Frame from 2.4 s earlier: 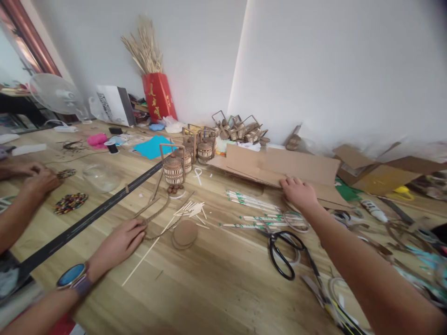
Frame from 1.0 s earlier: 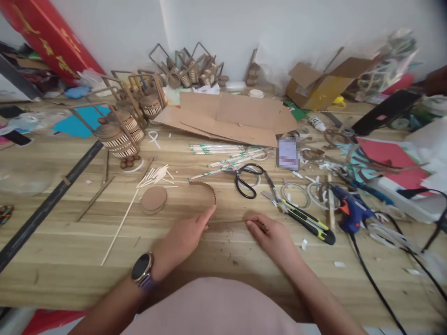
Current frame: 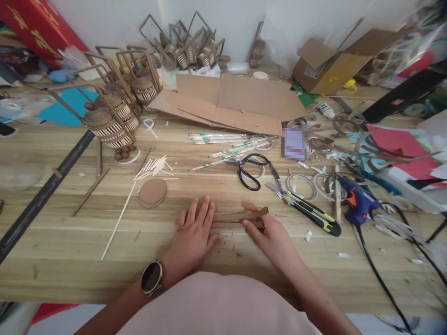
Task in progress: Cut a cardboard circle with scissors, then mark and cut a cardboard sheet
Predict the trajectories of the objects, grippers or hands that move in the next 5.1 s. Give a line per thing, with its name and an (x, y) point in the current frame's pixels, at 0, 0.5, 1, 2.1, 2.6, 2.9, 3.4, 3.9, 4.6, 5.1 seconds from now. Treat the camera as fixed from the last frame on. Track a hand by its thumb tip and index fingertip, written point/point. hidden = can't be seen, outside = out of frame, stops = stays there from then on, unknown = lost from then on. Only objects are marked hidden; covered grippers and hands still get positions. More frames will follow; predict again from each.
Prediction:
cardboard circle: (152, 192) (152, 192) (153, 190) (225, 228) (230, 230) (227, 229) (223, 229) (220, 227) (207, 228) (215, 226)
narrow cardboard strip: (227, 225) (217, 225) (223, 225) (235, 232) (241, 232) (234, 231) (228, 232) (222, 229) (214, 229) (219, 225)
left hand: (217, 232)/(214, 206) (190, 223)/(186, 199) (164, 204)/(158, 195) (215, 230)/(220, 232) (215, 230)/(220, 234) (215, 229)/(219, 235) (210, 229)/(219, 237) unknown
right hand: (245, 220)/(242, 208) (248, 219)/(244, 208) (250, 222)/(250, 206) (249, 227)/(254, 204) (260, 237)/(271, 212) (241, 231)/(236, 223) (224, 231)/(215, 227) (222, 227)/(221, 231) stops

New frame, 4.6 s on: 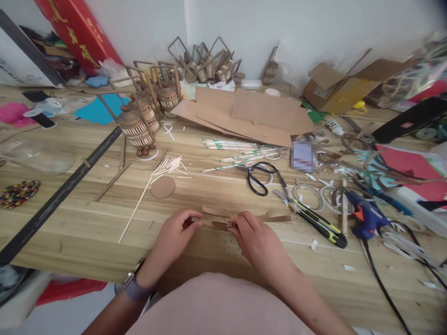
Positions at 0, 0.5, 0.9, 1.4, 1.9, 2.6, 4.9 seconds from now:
cardboard sheet with flap and slit: (248, 118) (248, 118) (248, 118) (248, 118) (248, 118) (248, 118) (263, 98)
large rectangular cardboard sheet: (214, 100) (214, 100) (214, 100) (214, 100) (214, 100) (214, 100) (224, 109)
cardboard circle: (215, 224) (223, 223) (225, 224) (225, 226) (211, 220) (230, 251) hidden
narrow cardboard strip: (222, 226) (228, 223) (230, 225) (242, 221) (232, 208) (230, 220) hidden
left hand: (199, 220)/(202, 218) (215, 221)/(225, 218) (217, 222)/(225, 222) (214, 220)/(217, 224) (201, 216)/(203, 218) (216, 223)/(223, 207) unknown
right hand: (231, 223)/(230, 229) (232, 223)/(230, 228) (233, 224)/(230, 229) (243, 221)/(240, 222) (249, 208)/(249, 190) (249, 228)/(236, 227) (267, 109)/(270, 100)

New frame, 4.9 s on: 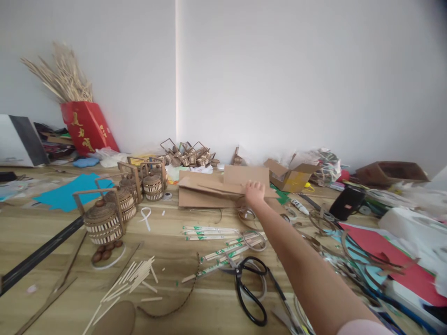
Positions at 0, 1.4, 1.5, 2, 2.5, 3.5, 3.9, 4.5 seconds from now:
cardboard sheet with flap and slit: (236, 187) (242, 215) (244, 218) (247, 226) (248, 225) (224, 211) (219, 204) (236, 197)
large rectangular cardboard sheet: (204, 194) (201, 230) (201, 241) (211, 258) (214, 266) hidden hidden (214, 229)
right hand: (240, 194)/(242, 187) (224, 252)/(222, 242) (224, 261)/(222, 251) (243, 244)/(239, 231) (250, 247)/(244, 238) (231, 213)/(228, 205) (232, 207)/(229, 199) (249, 205)/(245, 196)

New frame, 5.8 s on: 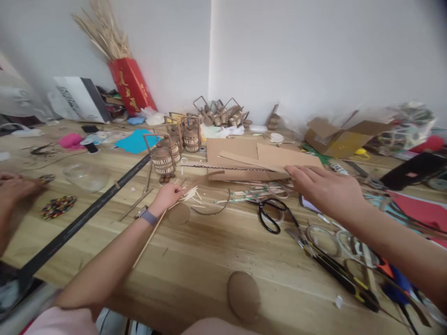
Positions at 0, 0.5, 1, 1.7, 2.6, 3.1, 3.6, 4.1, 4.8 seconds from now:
cardboard sheet with flap and slit: (269, 164) (267, 167) (264, 171) (260, 173) (254, 181) (251, 205) (251, 205) (250, 210) (238, 223)
narrow cardboard strip: (212, 211) (211, 212) (213, 214) (216, 216) (221, 211) hidden hidden hidden hidden
narrow cardboard strip: (227, 197) (227, 197) (227, 197) (210, 204) (185, 183) stops
left hand: (188, 193)/(186, 188) (193, 206)/(192, 199) unknown

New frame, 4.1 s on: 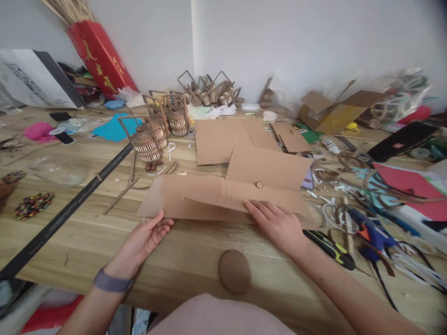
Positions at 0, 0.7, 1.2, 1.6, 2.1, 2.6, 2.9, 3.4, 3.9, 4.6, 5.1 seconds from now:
cardboard sheet with flap and slit: (241, 192) (230, 206) (230, 206) (230, 205) (231, 202) (233, 164) (236, 159) (231, 170) (222, 205) (232, 212) (231, 213)
black and clear pen: hidden hidden hidden hidden hidden (296, 201) (296, 201) hidden hidden (342, 192) (330, 219)
left hand: (164, 215)/(166, 218) (166, 237)/(168, 234) (212, 233)/(219, 213) (211, 233)/(218, 212) (205, 230)/(220, 198) (206, 182)/(221, 169) (205, 180)/(222, 165) (204, 192)/(224, 178) (194, 221)/(218, 214) (221, 237)/(232, 223) (222, 241)/(229, 230)
right hand: (258, 212)/(245, 203) (276, 231)/(271, 217) (323, 243)/(314, 229) (330, 235)/(324, 228) (315, 223)/(310, 213) (299, 202)/(290, 187) (227, 216)/(224, 200) unknown

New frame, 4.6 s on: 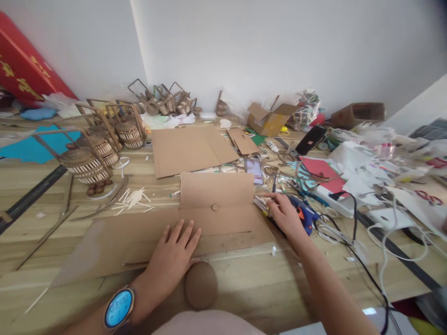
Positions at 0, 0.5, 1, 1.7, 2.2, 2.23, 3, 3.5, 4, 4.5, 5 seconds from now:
black and clear pen: (274, 186) (268, 210) (287, 232) (269, 231) (268, 232) (268, 231) (273, 231) stops
left hand: (187, 252)/(198, 232) (188, 256)/(194, 241) (212, 244)/(216, 234) (183, 256)/(189, 242) (184, 243)/(190, 237) (185, 243)/(190, 238) (180, 242)/(190, 239) (177, 242)/(189, 238) stops
right hand: (266, 200)/(263, 199) (265, 222)/(260, 219) (283, 224)/(277, 222) (260, 237)/(263, 239) (263, 237)/(259, 238) (263, 237)/(259, 238) (274, 239)/(269, 241) (277, 243)/(266, 241) (275, 242)/(268, 243) stops

